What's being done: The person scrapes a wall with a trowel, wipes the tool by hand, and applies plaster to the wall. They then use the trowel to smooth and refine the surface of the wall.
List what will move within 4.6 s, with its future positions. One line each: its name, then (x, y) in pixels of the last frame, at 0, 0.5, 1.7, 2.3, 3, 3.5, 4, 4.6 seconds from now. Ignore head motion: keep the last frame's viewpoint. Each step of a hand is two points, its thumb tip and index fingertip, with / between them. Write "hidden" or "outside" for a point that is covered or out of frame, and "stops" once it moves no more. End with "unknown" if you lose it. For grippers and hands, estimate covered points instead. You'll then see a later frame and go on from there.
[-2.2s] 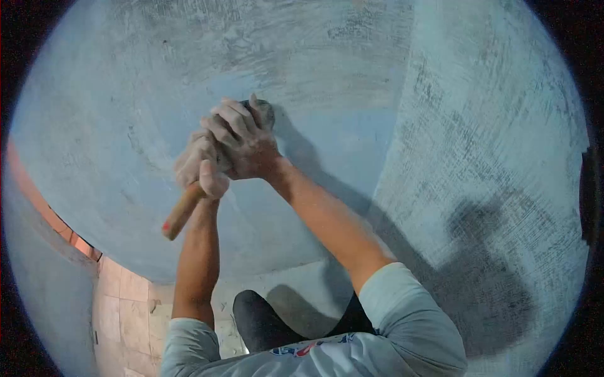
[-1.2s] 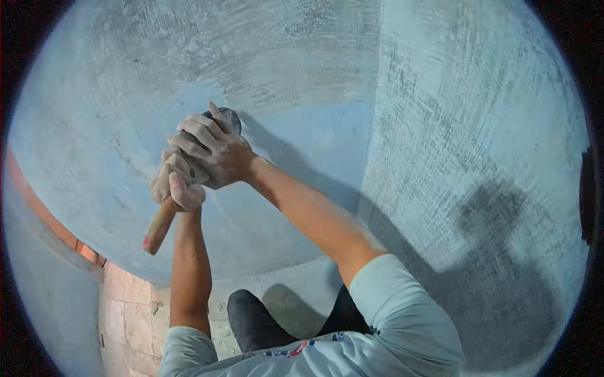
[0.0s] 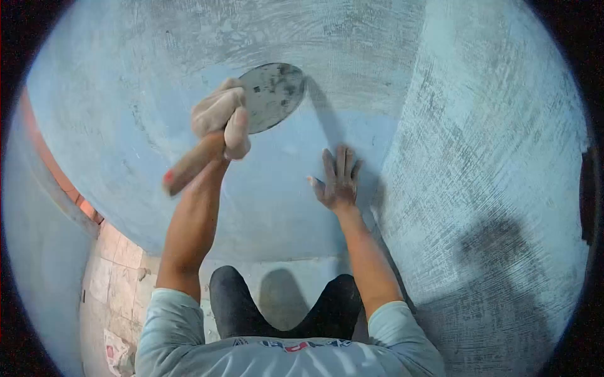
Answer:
oval metal trowel with wooden handle: (247, 114) (217, 127) (238, 143) (225, 145) (225, 151) (219, 157) (225, 157) (217, 166)
left hand: (229, 104)/(222, 119) (203, 123)/(200, 134) (242, 144)/(225, 154) (217, 142)/(211, 151) (223, 156)/(211, 163) (209, 157)/(204, 164) (221, 168)/(211, 172) (207, 177)/(197, 184)
right hand: (312, 177)/(325, 150) (318, 182)/(326, 155) (314, 187)/(322, 158) (313, 193)/(322, 161) (312, 194)/(320, 163) stops

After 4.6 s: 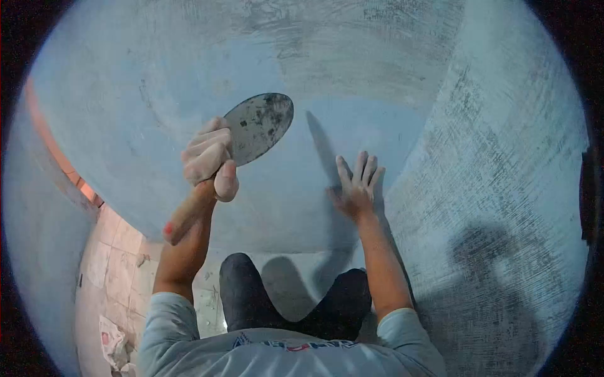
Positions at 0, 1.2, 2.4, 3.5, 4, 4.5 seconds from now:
oval metal trowel with wooden handle: (237, 149) (259, 136) (237, 151) (266, 142) (243, 156) (265, 147)
left hand: (225, 161)/(210, 169) (248, 137)/(240, 142) (228, 160)/(214, 172) (266, 148)/(252, 152) (237, 168)/(219, 177) (263, 157)/(246, 159)
right hand: (327, 190)/(339, 157) (330, 195)/(339, 161) (328, 194)/(338, 160) (329, 199)/(336, 163) (329, 204)/(338, 166) (325, 200)/(333, 168)

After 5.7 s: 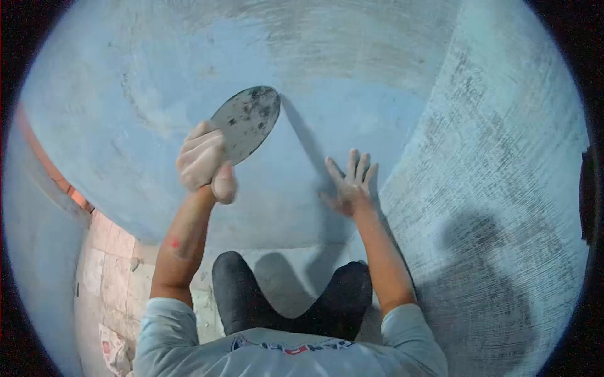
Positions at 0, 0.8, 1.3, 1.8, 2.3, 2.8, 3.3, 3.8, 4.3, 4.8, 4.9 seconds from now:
oval metal trowel with wooden handle: (228, 146) (210, 159) (223, 149) (250, 145) (257, 138) (280, 144) (279, 150) (257, 165) (236, 160) (246, 150) (271, 138)
left hand: (228, 159)/(213, 169) (206, 176)/(192, 179) (233, 154)/(215, 164) (249, 155)/(223, 166) (258, 148)/(239, 154) (288, 156)/(261, 163) (289, 159)/(263, 164) (263, 174)/(244, 185) (214, 284)/(211, 256) (204, 239)/(211, 237) (220, 217)/(227, 220)
right hand: (323, 194)/(328, 158) (321, 197)/(328, 160) (326, 204)/(329, 165) (326, 207)/(330, 167) (329, 209)/(333, 168) (327, 208)/(331, 168) (327, 209)/(331, 171) (257, 202)/(293, 156) (216, 159)/(204, 141) (231, 153)/(218, 141) (250, 144)/(240, 127)

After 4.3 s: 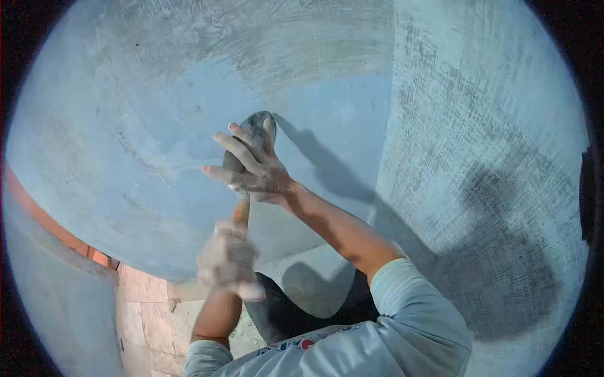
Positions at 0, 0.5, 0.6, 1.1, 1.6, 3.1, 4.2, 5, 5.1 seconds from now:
oval metal trowel with wooden handle: (243, 178) (248, 168) (266, 152) (239, 168) (279, 141) (279, 165) (280, 152) (283, 149) (272, 160)
left hand: (252, 281)/(244, 261) (234, 248)/(240, 247) (243, 226)/(249, 229) (223, 250)/(233, 250) (250, 200)/(255, 210) (269, 245)/(273, 244) (269, 203)/(276, 202) (275, 195)/(279, 199) (288, 198)/(290, 201)
right hand: (224, 183)/(210, 171) (236, 175)/(222, 167) (250, 162)/(237, 151) (225, 176)/(210, 164) (259, 142)/(257, 129) (239, 164)/(247, 130) (253, 149)/(256, 144) (250, 147)/(256, 142) (247, 155)/(252, 153)

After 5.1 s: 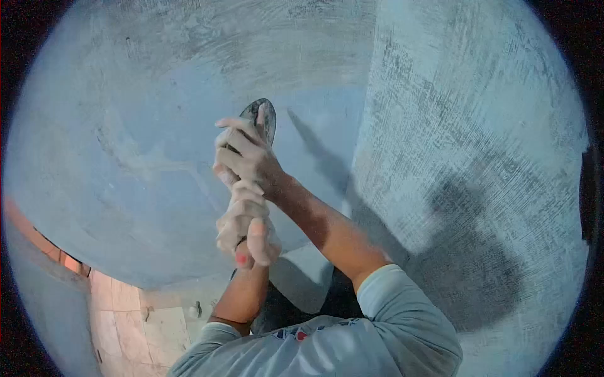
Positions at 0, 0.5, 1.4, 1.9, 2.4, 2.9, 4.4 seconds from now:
oval metal trowel with wooden handle: (251, 162) (245, 151) (261, 144) (247, 158) (264, 145) (226, 167) (228, 148)
left hand: (267, 198)/(269, 201) (237, 205)/(240, 206) (254, 194)/(257, 193) (256, 211)/(260, 212) (263, 193)/(263, 197) (222, 215)/(226, 215) (204, 194)/(212, 203)
right hand: (226, 157)/(231, 155) (216, 147)/(219, 147) (228, 145)/(234, 141) (219, 160)/(223, 152) (233, 142)/(238, 146) (197, 164)/(200, 164) (195, 145)/(202, 145)

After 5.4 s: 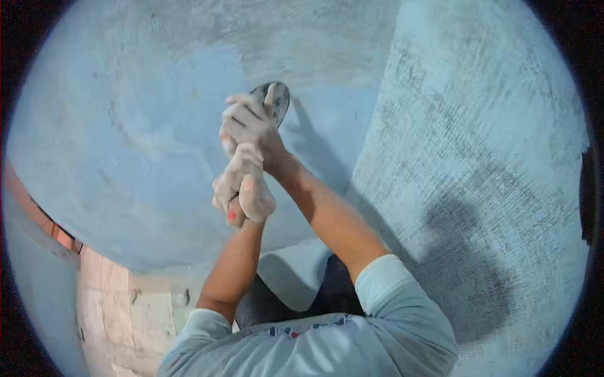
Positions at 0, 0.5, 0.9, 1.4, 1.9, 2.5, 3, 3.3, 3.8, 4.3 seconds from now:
oval metal trowel with wooden handle: (256, 136) (245, 145) (263, 141) (271, 129) (272, 134) (259, 143) (273, 135) (269, 137) (249, 143) (291, 130)
left hand: (250, 177)/(250, 185) (239, 201)/(238, 208) (260, 177)/(264, 177) (260, 170)/(261, 175) (268, 185)/(270, 190) (265, 198)/(266, 204) (267, 176)/(267, 182) (259, 174)/(259, 178) (250, 193)/(252, 198) (285, 165)/(282, 176)
right hand: (222, 132)/(226, 131) (215, 141)/(220, 135) (233, 137)/(238, 139) (232, 126)/(238, 123) (237, 132)/(242, 127) (231, 138)/(235, 136) (240, 133)/(245, 124) (237, 139)/(242, 131) (217, 138)/(226, 133) (265, 116)/(267, 119)

